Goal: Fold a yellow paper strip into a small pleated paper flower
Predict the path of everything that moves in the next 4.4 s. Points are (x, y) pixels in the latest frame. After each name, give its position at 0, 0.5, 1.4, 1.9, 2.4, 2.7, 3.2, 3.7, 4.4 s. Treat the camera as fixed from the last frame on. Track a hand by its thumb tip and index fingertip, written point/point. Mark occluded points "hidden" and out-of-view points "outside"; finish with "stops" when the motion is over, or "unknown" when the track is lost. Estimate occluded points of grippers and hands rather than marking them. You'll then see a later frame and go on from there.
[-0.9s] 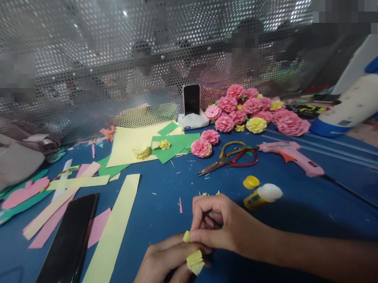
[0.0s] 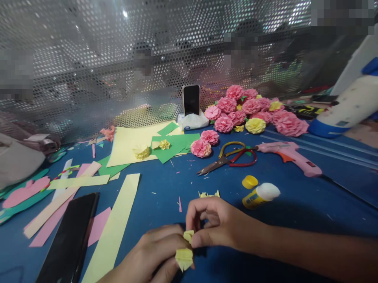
yellow pleated paper flower stack: (184, 259) (195, 280) (185, 255) (177, 241) (178, 242) (172, 217) (176, 228) stops
small folded yellow paper petal: (189, 236) (194, 252) (192, 238) (197, 256) (199, 260) (195, 214) (187, 228) (186, 228) (186, 225)
left hand: (187, 261)/(195, 268) (195, 278)/(189, 275) (190, 257)/(191, 279) (189, 251)/outside (189, 253)/outside (178, 218)/(181, 235) (175, 223)/(183, 228) (170, 223)/(181, 226) (171, 221)/(182, 221)
right hand: (188, 251)/(191, 233) (196, 280)/(194, 251) (188, 249)/(197, 234) (189, 262)/(192, 251) (192, 263)/(191, 256) (191, 221)/(193, 216) (187, 238)/(190, 224) (187, 240)/(190, 227) (185, 234)/(188, 217)

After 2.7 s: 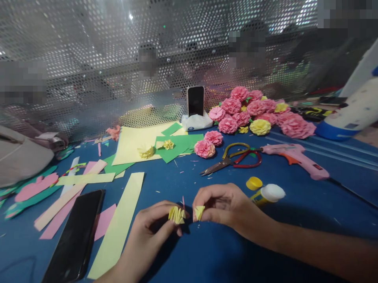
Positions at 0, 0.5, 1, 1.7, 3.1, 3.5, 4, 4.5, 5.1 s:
yellow pleated paper flower stack: (177, 215) (180, 225) (180, 226) (182, 224) (182, 216) (183, 216) (184, 219) (188, 228) (185, 226)
small folded yellow paper petal: (200, 212) (191, 226) (191, 226) (190, 223) (192, 217) (192, 216) (192, 222) (193, 236) hidden
left hand: (182, 216)/(185, 233) (179, 221)/(187, 226) (174, 220)/(185, 224) (176, 218)/(186, 219) (182, 221)/(185, 231) (181, 222)/(185, 230) (182, 223)/(186, 235) (188, 232)/(192, 249) (189, 228)/(181, 264)
right hand: (195, 219)/(197, 215) (192, 235)/(194, 222) (192, 238)/(194, 225) (189, 232)/(192, 215) (191, 214)/(192, 209) (191, 213)/(192, 209) (190, 218)/(192, 214) (186, 227)/(191, 214) (193, 225)/(186, 219)

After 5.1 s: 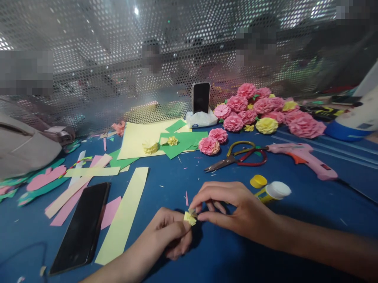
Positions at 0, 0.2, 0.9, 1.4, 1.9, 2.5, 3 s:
yellow pleated paper flower stack: (190, 219) (191, 223) (195, 234) (195, 238) (195, 240) (197, 242) (193, 235)
left hand: (194, 221)/(185, 254) (198, 225)/(184, 256) (199, 237)/(180, 259) (193, 244)/(179, 259) (190, 252)/(185, 264) (200, 247)/(182, 265) (186, 259)/(191, 259)
right hand: (198, 218)/(191, 212) (199, 224)/(190, 222) (200, 231)/(199, 235) (205, 240)/(201, 245) (205, 244)/(201, 247) (201, 247)/(199, 244) (201, 234)/(194, 242)

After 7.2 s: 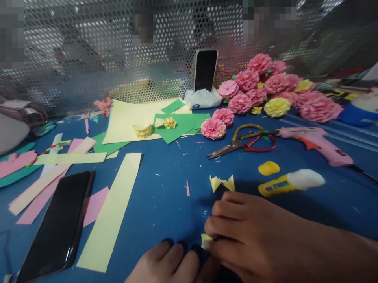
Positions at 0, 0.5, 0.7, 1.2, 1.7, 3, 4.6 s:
yellow pleated paper flower stack: (206, 241) (216, 234) (219, 235) (218, 236) (216, 234) (214, 237) (225, 244)
yellow glue stick: (289, 182) (289, 182) (289, 182) (324, 230) (233, 227) (229, 233) (299, 186)

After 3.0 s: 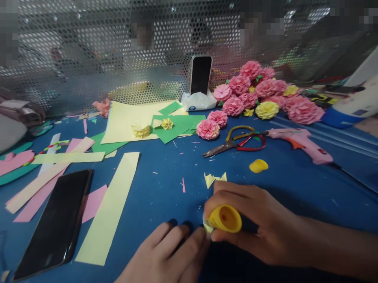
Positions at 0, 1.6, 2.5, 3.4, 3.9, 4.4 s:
yellow pleated paper flower stack: (208, 227) (218, 233) (225, 265) (197, 258) (191, 247) (196, 263)
small folded yellow paper petal: (221, 178) (221, 178) (221, 178) (187, 208) (183, 210) (188, 220)
yellow glue stick: (220, 220) (285, 180) stops
left hand: (200, 251)/(209, 239) (228, 252)/(206, 220) (235, 260)/(231, 264) (205, 249)/(202, 256) (197, 246)/(196, 242) (204, 264)/(208, 269)
right hand: (213, 235)/(211, 224) (281, 189)/(269, 180) (279, 216)/(253, 205) (188, 212)/(185, 211) (193, 211)/(176, 206) (190, 242)/(180, 210)

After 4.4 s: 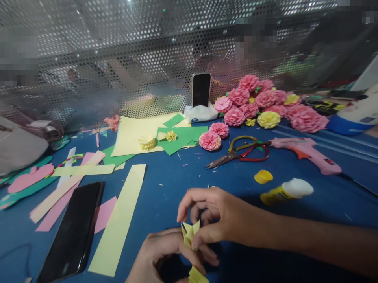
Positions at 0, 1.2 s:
left hand: (205, 278)/(208, 282) (198, 265)/(199, 270)
right hand: (191, 255)/(182, 223) (192, 265)/(178, 228)

